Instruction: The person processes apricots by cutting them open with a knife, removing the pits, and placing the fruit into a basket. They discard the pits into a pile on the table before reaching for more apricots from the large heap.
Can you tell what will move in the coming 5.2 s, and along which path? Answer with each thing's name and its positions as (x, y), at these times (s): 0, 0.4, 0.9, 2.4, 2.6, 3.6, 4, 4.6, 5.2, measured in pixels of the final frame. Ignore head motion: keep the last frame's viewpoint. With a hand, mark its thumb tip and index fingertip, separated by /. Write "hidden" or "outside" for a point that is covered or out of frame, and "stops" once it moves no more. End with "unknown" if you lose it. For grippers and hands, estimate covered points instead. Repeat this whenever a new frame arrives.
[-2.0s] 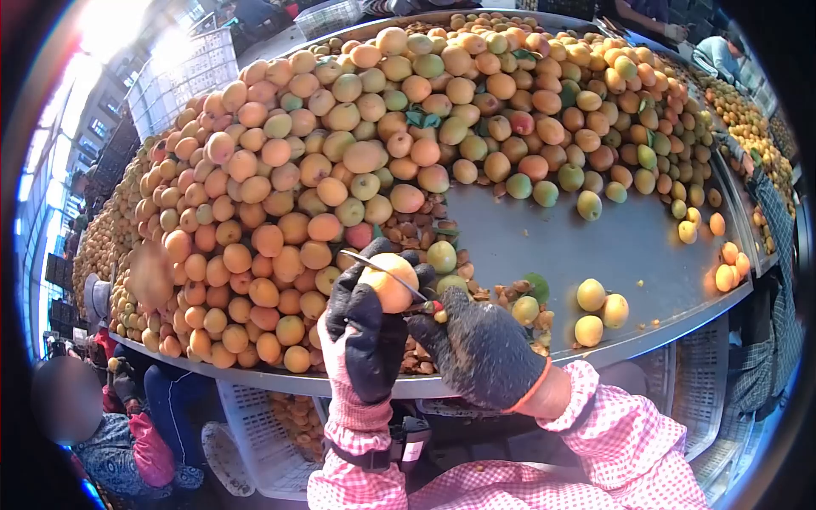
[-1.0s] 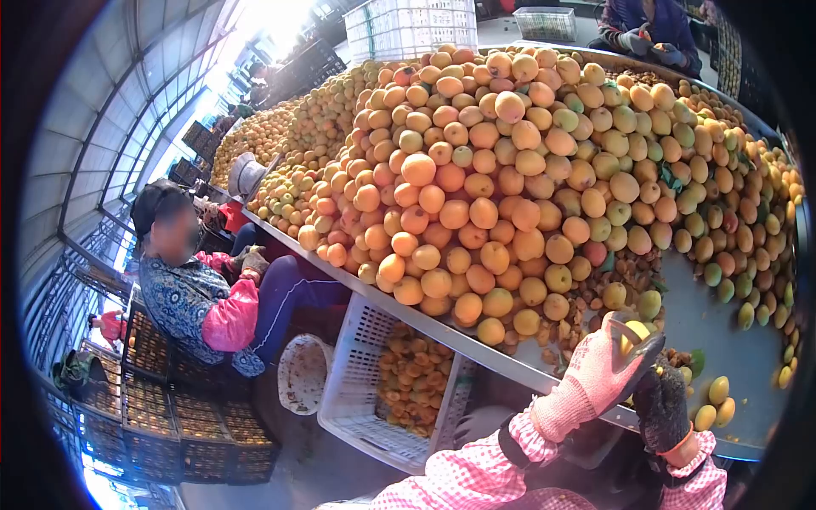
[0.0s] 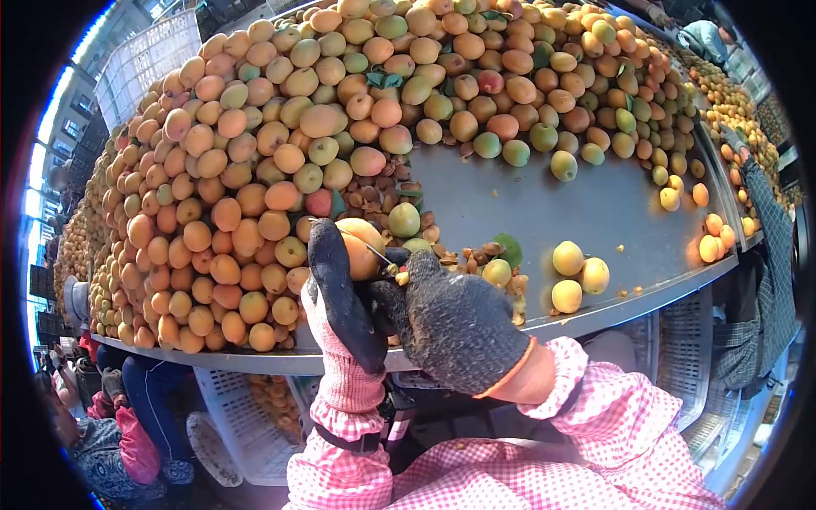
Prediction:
red-handled curved knife: (393, 270) (391, 278) (380, 286) (467, 203) (395, 267) (493, 201) (464, 451) outside outside
orange apricot: (358, 249) (346, 252) (312, 251) (411, 223) (402, 242) (453, 253) (415, 495) outside outside
left hand: (325, 257)/(330, 214) (355, 235)/(353, 223) (291, 240)/(310, 221) (382, 223)/(398, 210) (378, 244)/(379, 205) (308, 284)/(252, 239) (294, 488)/(269, 431) outside outside
right hand: (382, 307)/(407, 279) (396, 320)/(381, 300) (385, 328)/(384, 307) (414, 227)/(423, 216) (396, 275)/(417, 211) (495, 258)/(454, 226) (454, 501)/(423, 461) outside outside

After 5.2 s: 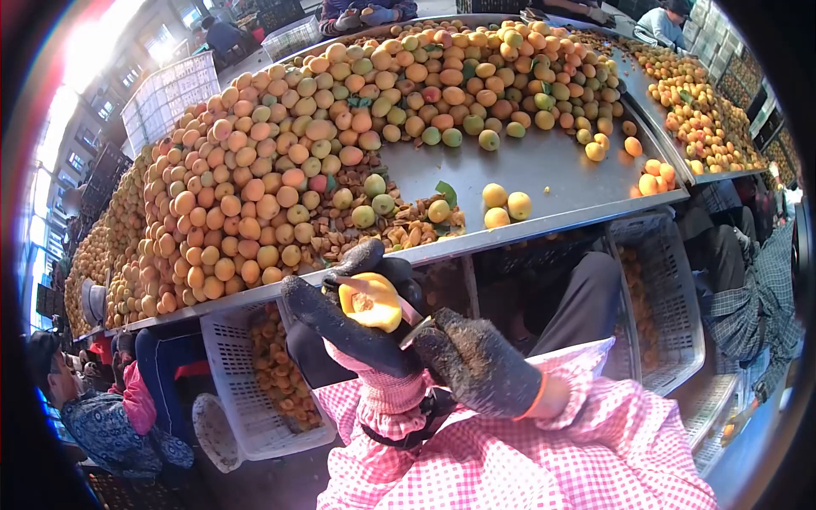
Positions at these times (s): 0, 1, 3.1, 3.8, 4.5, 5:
red-handled curved knife: (416, 324) (346, 205) (262, 241) (253, 246) (199, 350) (217, 383)
orange apricot: (371, 302) (337, 199) (244, 234) (239, 243) (192, 351) (221, 383)
left hand: (330, 293)/(349, 258) (254, 187)/(335, 173) (206, 235)/(245, 206) (199, 242)/(237, 219) (162, 371)/(179, 336) (193, 381)/(199, 386)
right hand: (426, 356)/(408, 328) (379, 251)/(361, 227) (270, 261)/(269, 252) (274, 263)/(272, 257) (196, 360)/(209, 363) (220, 394)/(235, 394)

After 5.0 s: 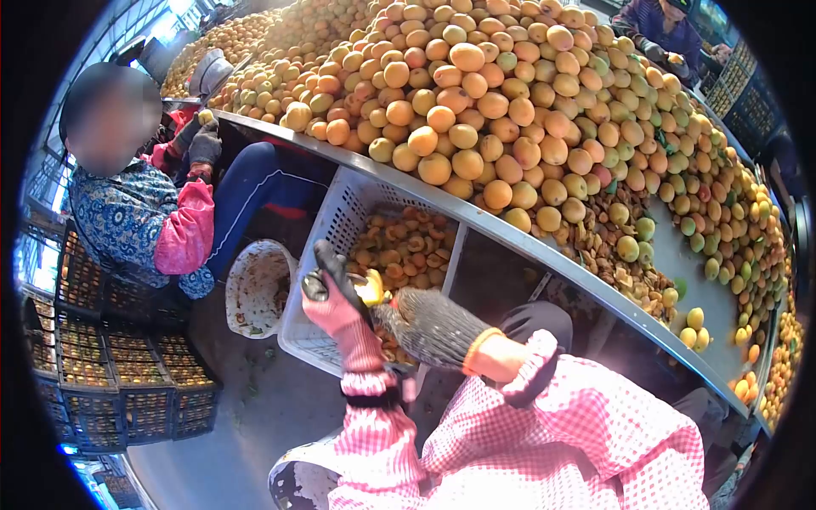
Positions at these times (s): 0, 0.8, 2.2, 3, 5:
red-handled curved knife: (383, 298) (693, 339) (736, 320) (723, 308) (706, 292)
orange apricot: (367, 288) (662, 361) (703, 263) (689, 259) (669, 255)
left hand: (327, 260)/(325, 267) (666, 341)/(642, 273) (705, 267)/(709, 223) (696, 266)/(698, 232) (677, 231)/(672, 244)
right hand: (384, 320)/(395, 325) (674, 378)/(690, 347) (723, 300)/(719, 291) (704, 290)/(707, 280) (707, 277)/(704, 270)

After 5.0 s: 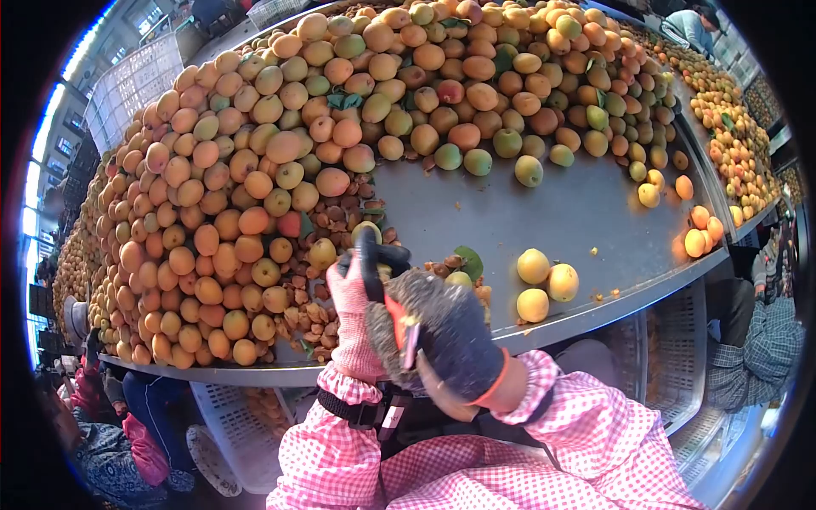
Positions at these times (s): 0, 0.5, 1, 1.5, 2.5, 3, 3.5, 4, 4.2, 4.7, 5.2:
red-handled curved knife: (408, 339) (418, 355) (555, 235) (678, 190) (616, 284) outside outside outside outside outside outside
orange apricot: (381, 272) (380, 287) (298, 336) hidden hidden hidden hidden hidden hidden hidden hidden
yellow apricot: (533, 265) (533, 265) (533, 265) (533, 265) outside outside outside outside (416, 509) outside outside
left hand: (366, 235)/(385, 245) (340, 247)/(385, 248) (280, 310)/(283, 280) (267, 410)/(238, 388) (235, 508)/(270, 468) outside outside outside outside/(386, 465) outside/(395, 492) outside/(357, 500)
right hand: (391, 318)/(389, 303) (401, 340)/(389, 301) (489, 244)/(504, 229) (648, 213)/(640, 196) (622, 312)/(597, 303) outside outside outside outside outside outside

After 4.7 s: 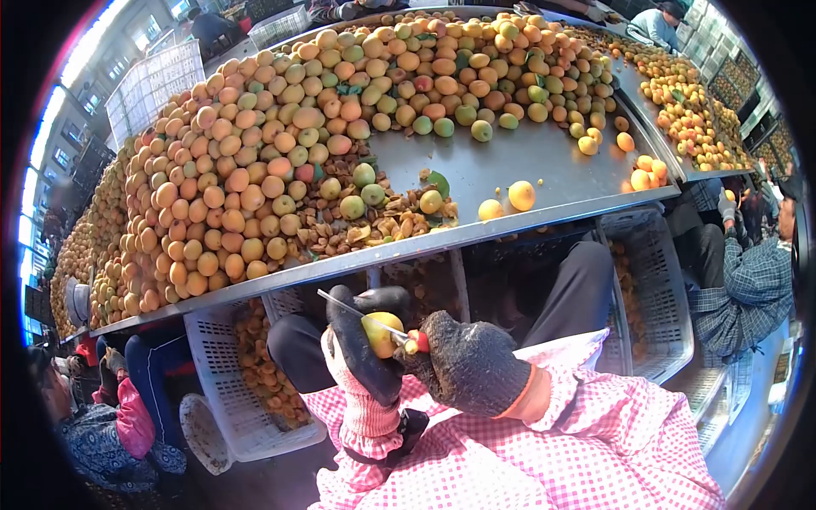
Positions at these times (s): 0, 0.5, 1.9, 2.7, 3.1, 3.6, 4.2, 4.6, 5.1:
red-handled curved knife: (405, 339) (439, 344) (457, 297) (393, 189) (368, 184) (370, 197) (348, 189) (354, 193) (364, 194)
yellow apricot: (381, 334) (383, 319) (422, 271) (366, 140) (346, 145) (341, 187) (348, 194) stops
left hand: (338, 305)/(382, 294) (308, 288)/(352, 258) (399, 296)/(409, 238) (354, 148)/(359, 144) (327, 144)/(351, 152) (350, 196)/(336, 194) (362, 200)/(349, 199) (366, 204)/(351, 193) (367, 201)/(357, 189)
right hand: (403, 358)/(433, 340) (447, 388)/(449, 362) (470, 335)/(454, 312) (393, 202)/(405, 198) (378, 200)/(372, 196) (375, 215)/(361, 211) (366, 200)/(365, 194) (377, 212)/(373, 206) (386, 213)/(377, 211)

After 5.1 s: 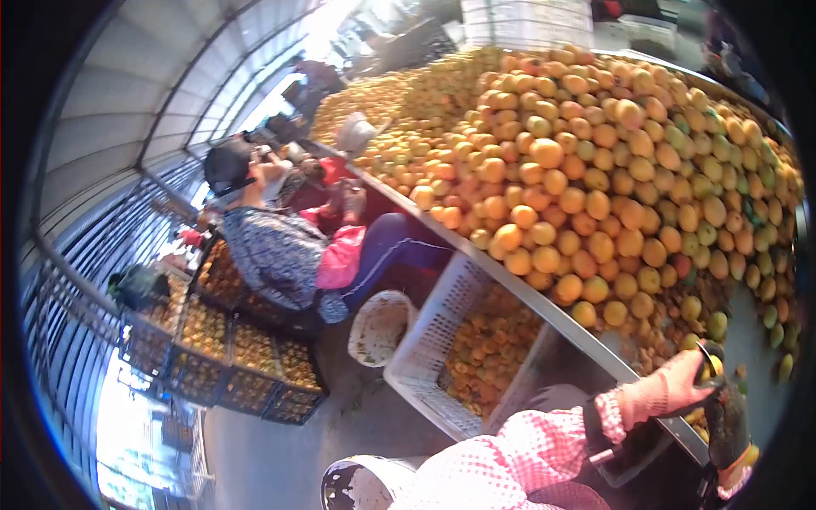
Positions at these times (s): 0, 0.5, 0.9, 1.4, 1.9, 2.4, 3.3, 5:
red-handled curved knife: (714, 371) (713, 388) (730, 378) (723, 371) (729, 373) (713, 343) (759, 377) hidden
yellow apricot: (711, 368) (711, 371) (730, 343) (724, 348) (723, 348) (702, 350) (715, 337) (742, 368)
left hand: (713, 392)/(715, 363) (719, 386)/(722, 354) (733, 356)/(731, 303) (727, 360)/(726, 321) (724, 369)/(719, 290) (717, 356)/(708, 323) (718, 318)/(719, 302) (745, 391)/(756, 342)
right hand: (709, 407)/(707, 396) (712, 409)/(716, 404) (721, 396)/(727, 396) (717, 393)/(723, 386) (721, 408)/(724, 384) (709, 382)/(712, 365) (729, 396)/(750, 366) (759, 424)/(756, 401)

